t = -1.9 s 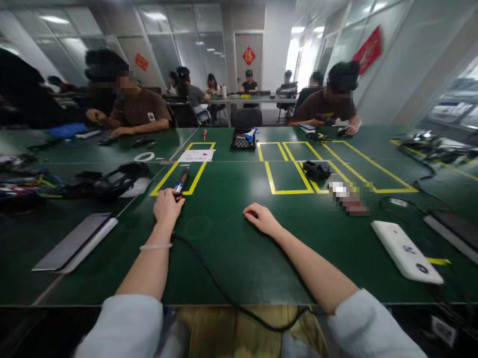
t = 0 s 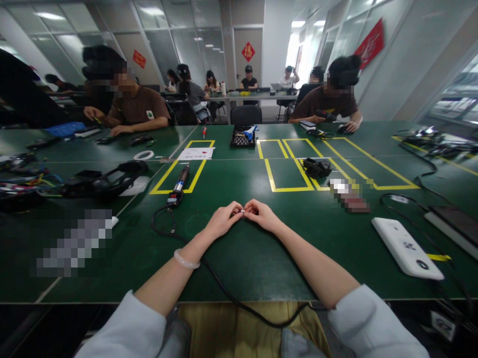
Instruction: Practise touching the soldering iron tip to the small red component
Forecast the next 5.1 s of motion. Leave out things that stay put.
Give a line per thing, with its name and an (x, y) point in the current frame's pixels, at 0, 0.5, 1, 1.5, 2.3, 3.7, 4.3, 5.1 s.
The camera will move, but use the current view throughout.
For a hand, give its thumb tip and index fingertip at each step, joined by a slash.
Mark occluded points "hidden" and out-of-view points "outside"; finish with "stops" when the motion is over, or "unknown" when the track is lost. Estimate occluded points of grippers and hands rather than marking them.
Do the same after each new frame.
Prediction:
black corded soldering iron with blue label: (179, 185) (179, 185) (187, 186) (234, 193) (244, 196) (178, 183) (178, 182) (176, 186)
left hand: (244, 214)/(244, 213) (186, 195)/(175, 186) (193, 202)/(186, 195) (233, 213)/(231, 197) (241, 217)/(241, 199) (180, 196)/(171, 190) (183, 193)/(182, 192) (242, 214)/(244, 207)

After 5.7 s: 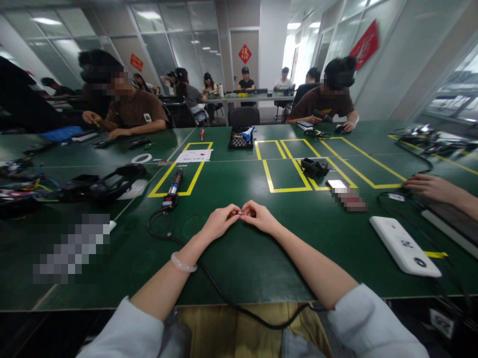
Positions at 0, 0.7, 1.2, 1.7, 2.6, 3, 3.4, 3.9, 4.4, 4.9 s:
black corded soldering iron with blue label: (174, 189) (174, 188) (177, 189) (214, 190) (242, 197) (243, 198) (242, 196) (219, 188) (178, 186) (179, 184)
left hand: (241, 216)/(241, 214) (181, 201)/(169, 195) (184, 203)/(175, 196) (216, 209)/(212, 195) (239, 221)/(241, 202) (242, 221)/(242, 202) (244, 214)/(241, 198) (218, 205)/(213, 191) (180, 197)/(173, 191) (185, 193)/(182, 193)

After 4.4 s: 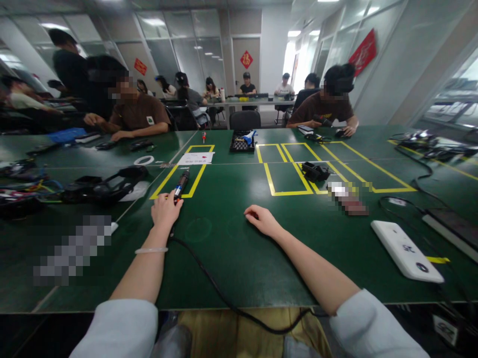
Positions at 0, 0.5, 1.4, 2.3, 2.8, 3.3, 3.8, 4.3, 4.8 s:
black corded soldering iron with blue label: (180, 188) (181, 186) (179, 190) (179, 190) (185, 190) (232, 196) (248, 199) (249, 199) (226, 192)
left hand: (182, 199)/(175, 193) (187, 195)/(184, 195) (243, 215)/(247, 211) (185, 203)/(173, 192) (192, 206)/(184, 199) (232, 216)/(229, 200) (244, 222)/(244, 205) (246, 217)/(243, 201) (224, 208)/(218, 195)

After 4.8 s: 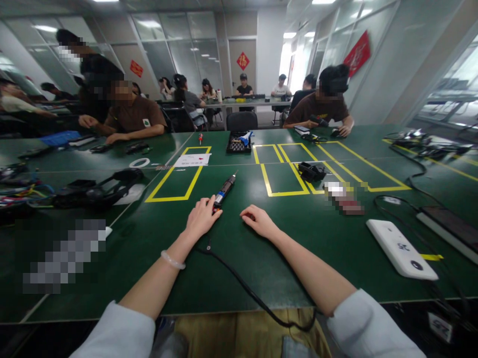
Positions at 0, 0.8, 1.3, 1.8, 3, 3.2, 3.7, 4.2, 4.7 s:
black corded soldering iron with blue label: (223, 194) (174, 190) (173, 193) (173, 193) (173, 192) (174, 193) (199, 194) (238, 200) (240, 201)
left hand: (221, 210)/(215, 197) (177, 205)/(171, 202) (238, 214)/(241, 210) (241, 219)/(242, 215) (177, 208)/(168, 202) (179, 208)/(170, 199) (202, 211)/(196, 200) (237, 223)/(235, 205) (240, 224)/(237, 205)

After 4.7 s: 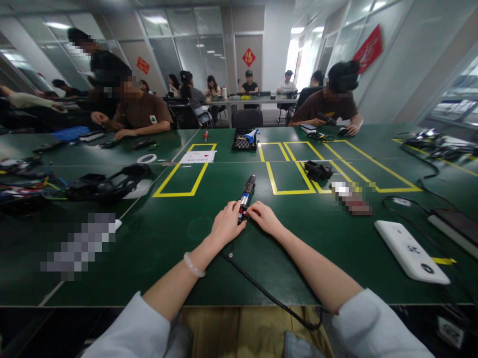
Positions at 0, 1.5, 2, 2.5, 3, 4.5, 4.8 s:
black corded soldering iron with blue label: (246, 198) (175, 185) (174, 187) (174, 187) (174, 187) (235, 193) (247, 198)
small red component: (245, 211) hidden (219, 198) (246, 211) stops
left hand: (245, 221)/(242, 202) (178, 200)/(172, 194) (219, 200)/(220, 199) (248, 213)/(247, 208) (247, 215)/(248, 212) (236, 214)/(233, 197) (245, 220)/(246, 200)

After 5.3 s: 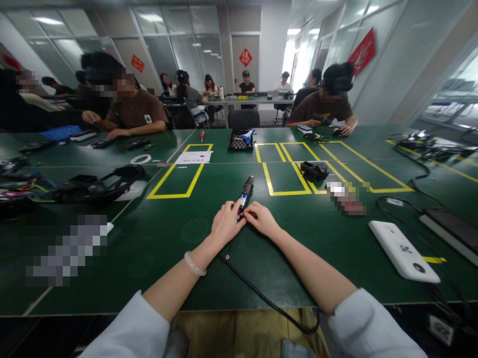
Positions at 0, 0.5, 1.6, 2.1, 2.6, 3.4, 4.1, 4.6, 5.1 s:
black corded soldering iron with blue label: (244, 198) (233, 193) (175, 187) (173, 191) (173, 191) (173, 191) (173, 190) (190, 191) (239, 199)
left hand: (244, 217)/(242, 201) (233, 211)/(230, 195) (178, 198)/(176, 198) (240, 221)/(243, 211) (241, 219)/(241, 214) (242, 219)/(241, 216) (180, 202)/(170, 198) (198, 205)/(190, 196) (239, 221)/(238, 201)

